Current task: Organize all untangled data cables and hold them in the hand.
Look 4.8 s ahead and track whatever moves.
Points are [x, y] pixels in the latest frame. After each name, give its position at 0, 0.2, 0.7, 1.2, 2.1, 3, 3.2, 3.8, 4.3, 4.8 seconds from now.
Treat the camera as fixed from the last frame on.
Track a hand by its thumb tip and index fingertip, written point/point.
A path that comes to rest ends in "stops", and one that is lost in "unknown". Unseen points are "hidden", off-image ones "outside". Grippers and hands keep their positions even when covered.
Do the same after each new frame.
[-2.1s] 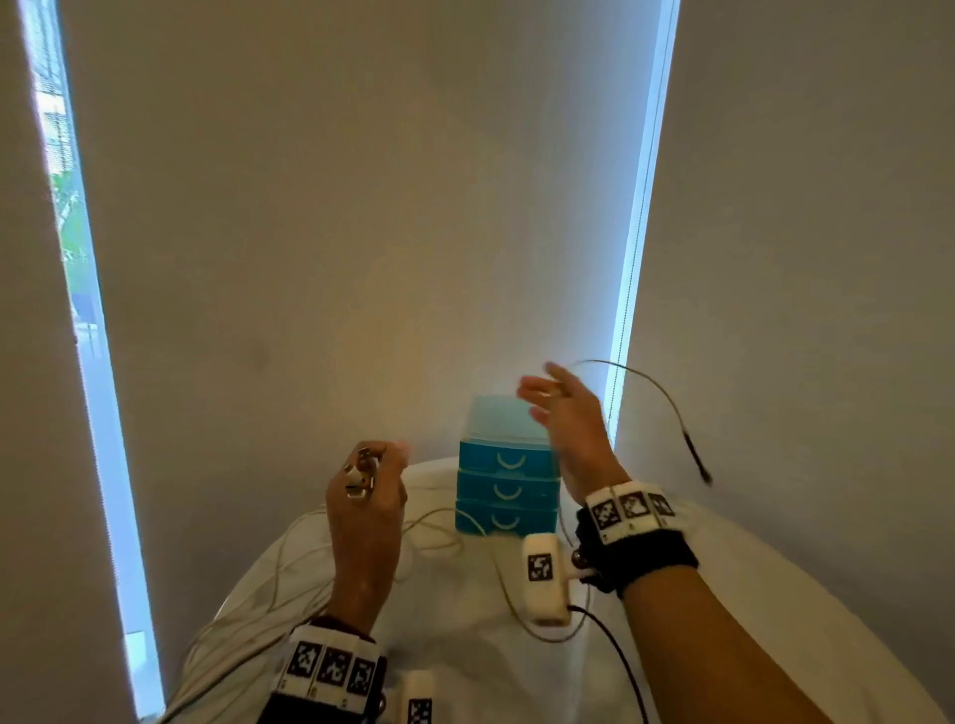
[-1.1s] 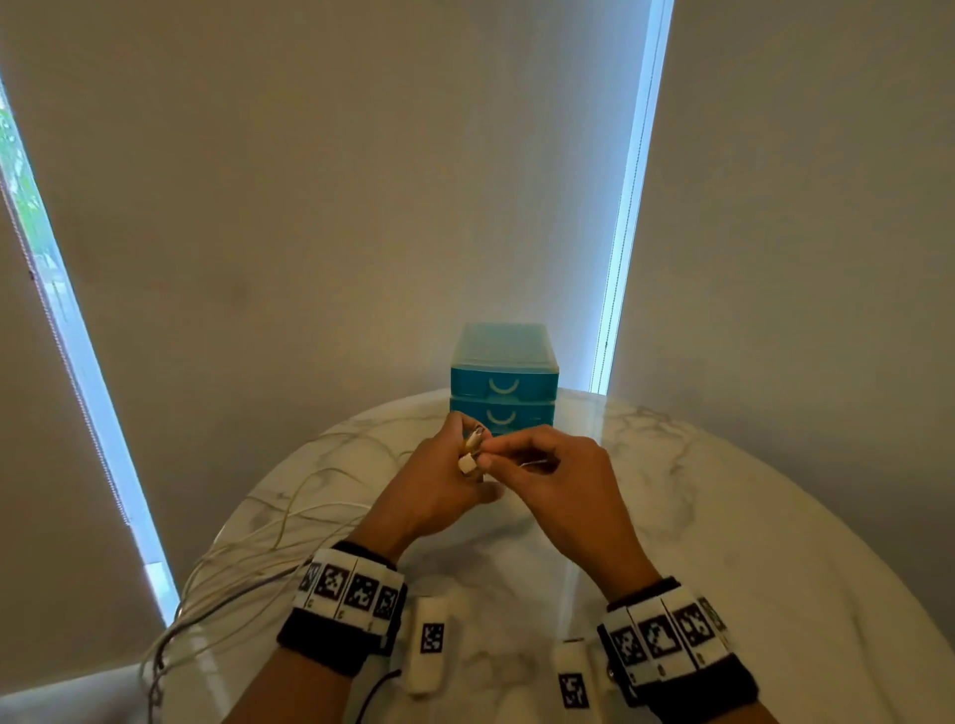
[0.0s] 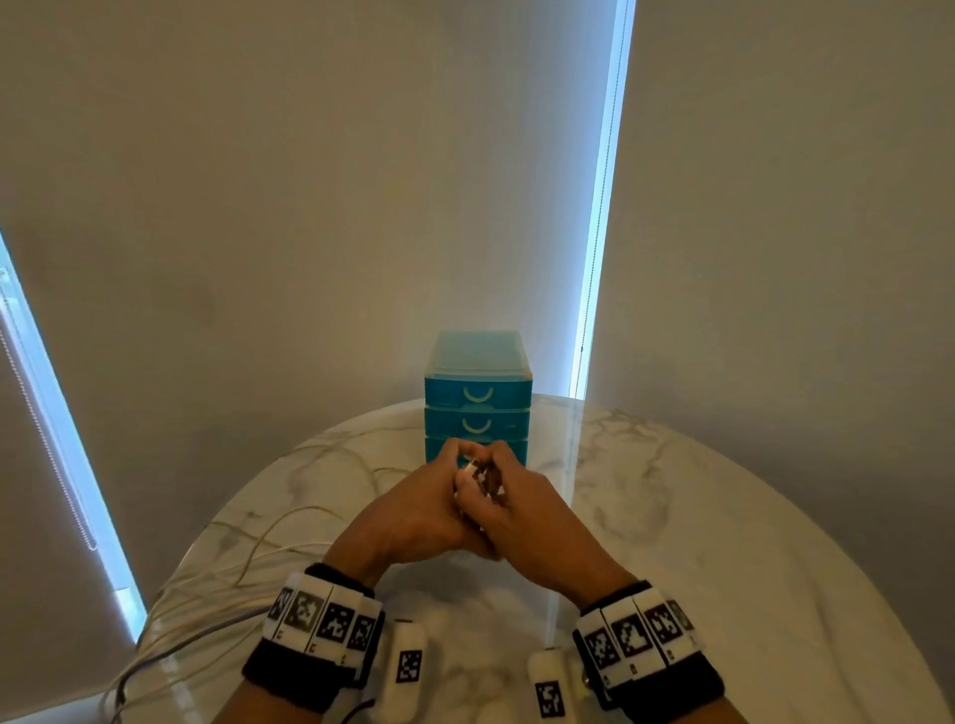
bundle of white and black data cables: [480, 478] [482, 485] [489, 496] [501, 489] [484, 499] [520, 474] [517, 488] [514, 488] [503, 486] [465, 479]
left hand: [501, 547]/[488, 454] [509, 548]/[489, 443] [506, 555]/[499, 416] [506, 545]/[512, 414] [479, 460]/[483, 479] [539, 416]/[540, 435] [516, 405]/[542, 458] [533, 392]/[546, 444] [485, 453]/[457, 503] [478, 449]/[468, 486]
right hand: [457, 475]/[465, 458] [466, 475]/[463, 458] [490, 456]/[482, 473] [502, 452]/[490, 462] [537, 443]/[522, 457] [552, 439]/[531, 445] [552, 443]/[533, 454] [554, 448]/[535, 462] [548, 454]/[542, 475] [485, 424]/[484, 457]

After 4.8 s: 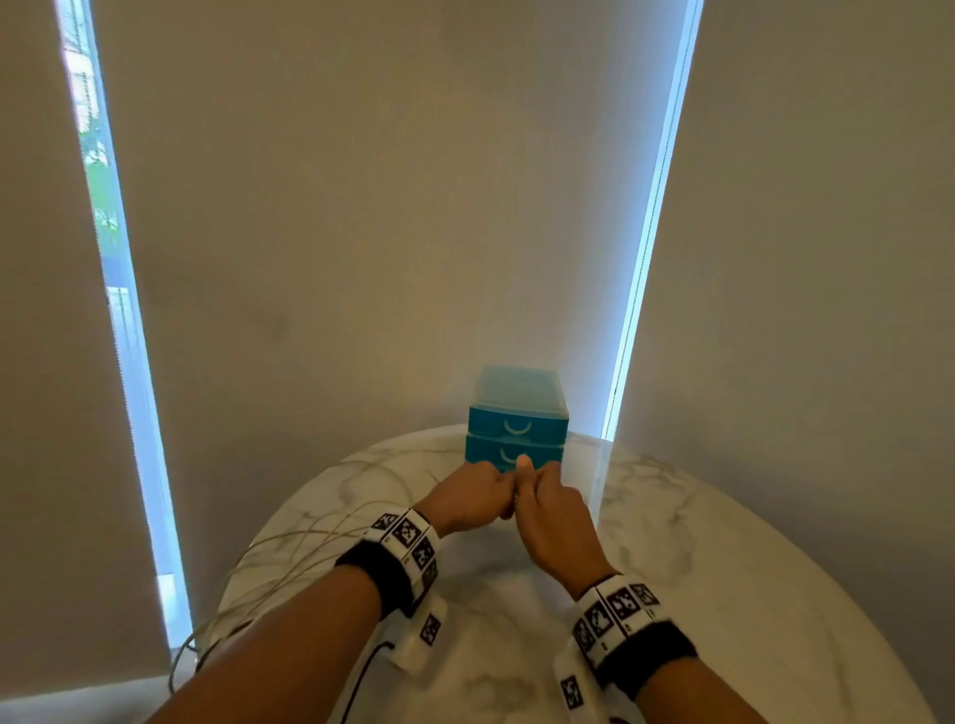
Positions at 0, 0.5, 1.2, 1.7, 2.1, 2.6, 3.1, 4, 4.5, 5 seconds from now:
bundle of white and black data cables: [504, 505] [489, 446] [490, 454] [521, 478] [540, 489] [538, 496] [524, 521] [497, 505] [497, 529] [493, 531]
left hand: [517, 478]/[506, 511] [458, 457]/[412, 493] [304, 440]/[298, 377] [530, 507]/[544, 483] [541, 448]/[509, 500] [531, 466]/[513, 513] [519, 499]/[501, 527] [496, 487]/[487, 519] [475, 501]/[458, 533] [446, 501]/[426, 533]
right hand: [527, 456]/[522, 486] [534, 379]/[572, 435] [550, 430]/[570, 482] [526, 446]/[546, 492] [567, 470]/[573, 524] [550, 462]/[566, 511] [532, 505]/[537, 534] [506, 499]/[507, 505] [510, 500]/[526, 525] [548, 504]/[569, 533]

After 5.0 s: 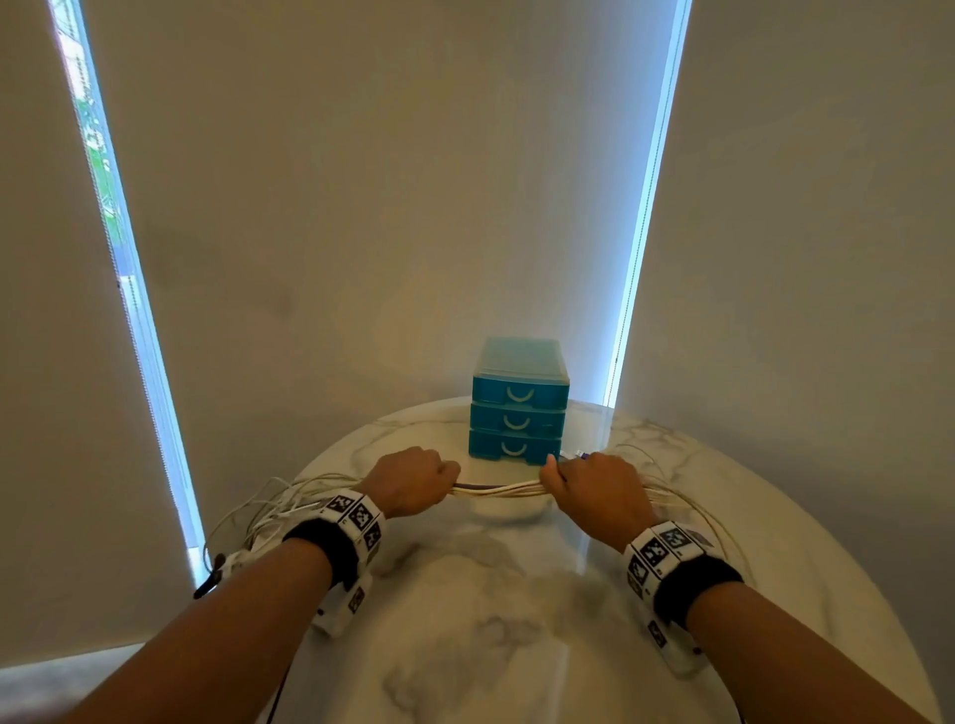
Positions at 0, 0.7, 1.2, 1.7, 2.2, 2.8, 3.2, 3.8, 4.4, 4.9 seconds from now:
bundle of white and black data cables: [498, 490] [494, 445] [497, 444] [496, 451] [505, 450] [511, 450] [512, 462] [507, 431] [501, 441] [522, 422]
left hand: [453, 464]/[435, 494] [477, 444]/[456, 476] [434, 421]/[432, 425] [403, 388]/[406, 399] [459, 396]/[459, 420] [486, 387]/[461, 422] [455, 349]/[462, 366] [329, 383]/[326, 380] [349, 406]/[334, 409] [548, 375]/[538, 408]
right hand: [550, 463]/[571, 490] [526, 431]/[534, 440] [561, 409]/[573, 433] [569, 422]/[574, 437] [579, 458]/[571, 418] [577, 458]/[568, 414] [577, 466]/[569, 426] [582, 438]/[587, 421] [585, 435]/[588, 420] [562, 414]/[567, 396]

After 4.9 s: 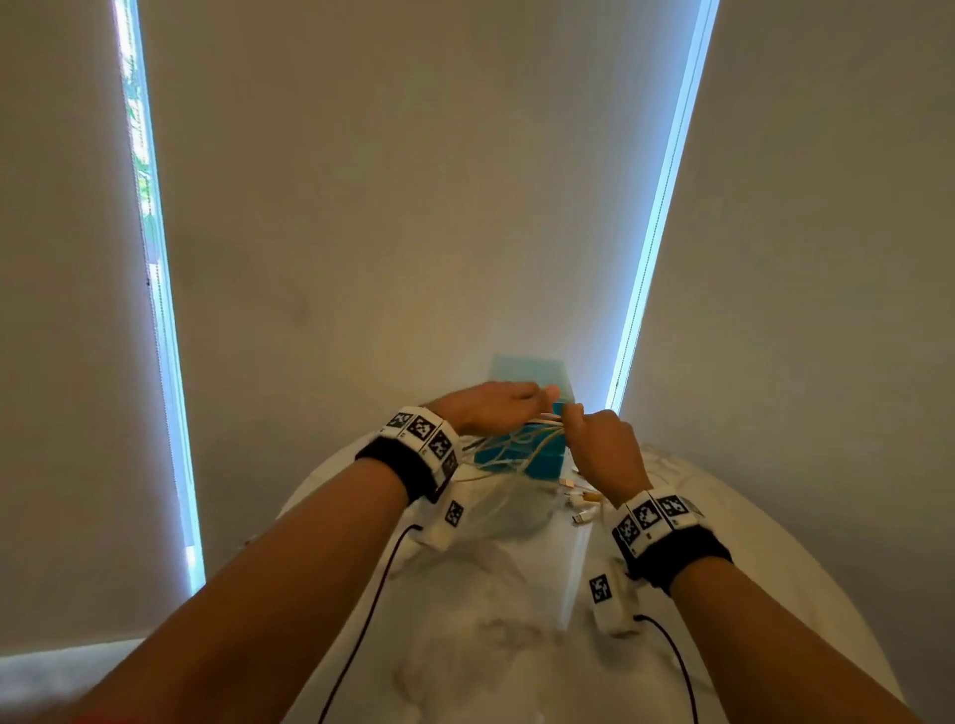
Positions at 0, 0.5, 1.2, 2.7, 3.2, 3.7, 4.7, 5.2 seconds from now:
bundle of white and black data cables: [531, 436] [529, 443] [501, 446] [517, 423] [530, 421] [533, 434] [571, 408] [506, 394]
left hand: [560, 392]/[547, 423] [467, 389]/[422, 423] [350, 467]/[290, 448] [472, 463]/[462, 469] [473, 452]/[456, 472] [322, 362]/[316, 365] [555, 418]/[540, 453] [426, 383]/[383, 434]
right hand: [569, 430]/[574, 414] [598, 444]/[599, 421] [595, 426]/[597, 409] [579, 405]/[586, 400] [603, 392]/[605, 399] [636, 427]/[633, 426] [606, 394]/[605, 415] [629, 349]/[638, 363]

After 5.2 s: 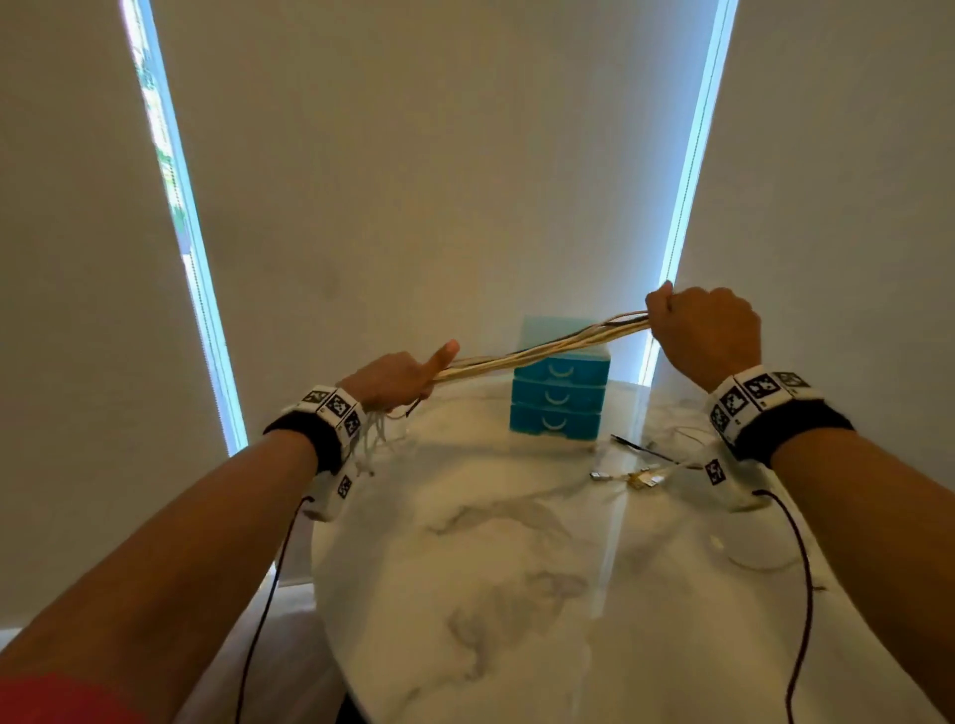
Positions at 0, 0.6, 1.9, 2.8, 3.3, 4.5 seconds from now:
bundle of white and black data cables: [540, 352] [441, 469] [539, 395] [633, 427] [635, 416] [577, 427]
left hand: [460, 346]/[420, 398] [332, 461]/[326, 478] [411, 384]/[409, 387] [625, 383]/[604, 419] [630, 374]/[617, 418] [630, 457]/[642, 494]
right hand: [669, 297]/[679, 312] [499, 439]/[515, 459] [675, 379]/[689, 404] [640, 407]/[641, 458] [618, 422]/[648, 453] [640, 413]/[663, 442]

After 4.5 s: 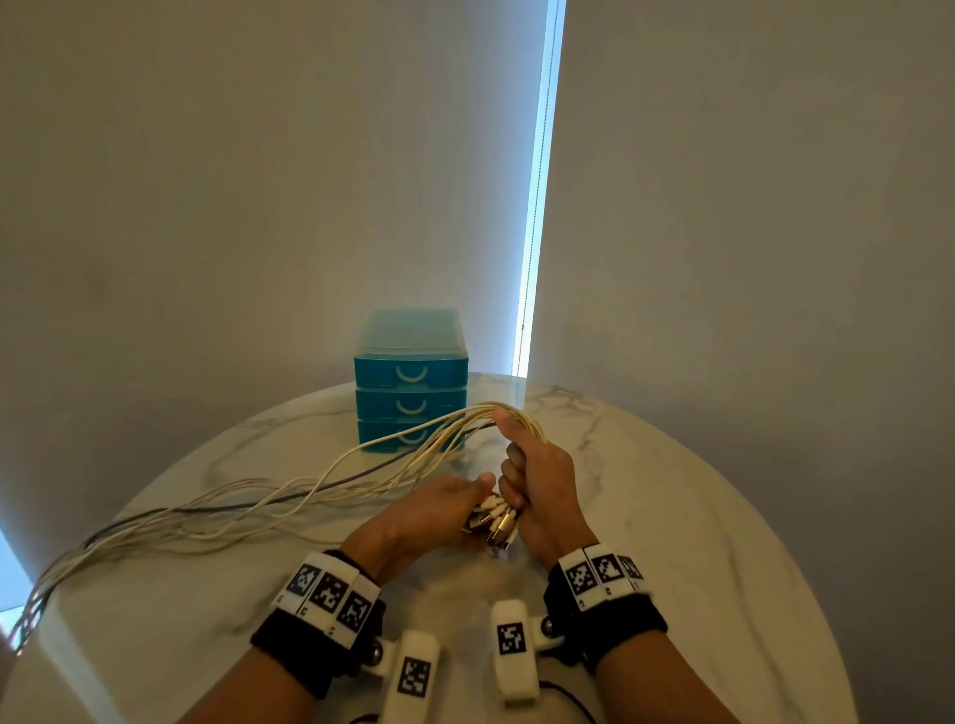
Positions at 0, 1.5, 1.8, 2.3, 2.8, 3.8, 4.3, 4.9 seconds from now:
bundle of white and black data cables: [425, 448] [463, 436] [464, 461] [457, 435] [506, 445] [509, 447] [514, 436] [520, 442]
left hand: [490, 475]/[508, 516] [464, 395]/[455, 456] [492, 381]/[474, 426] [463, 386]/[446, 444] [490, 440]/[493, 484] [533, 426]/[545, 392] [524, 404]/[516, 400] [536, 411]/[536, 407]
right hand: [497, 421]/[522, 456] [486, 434]/[461, 452] [479, 437]/[451, 474] [482, 420]/[450, 456] [583, 408]/[548, 407] [485, 443]/[473, 461] [475, 439]/[466, 460] [463, 458]/[444, 487]

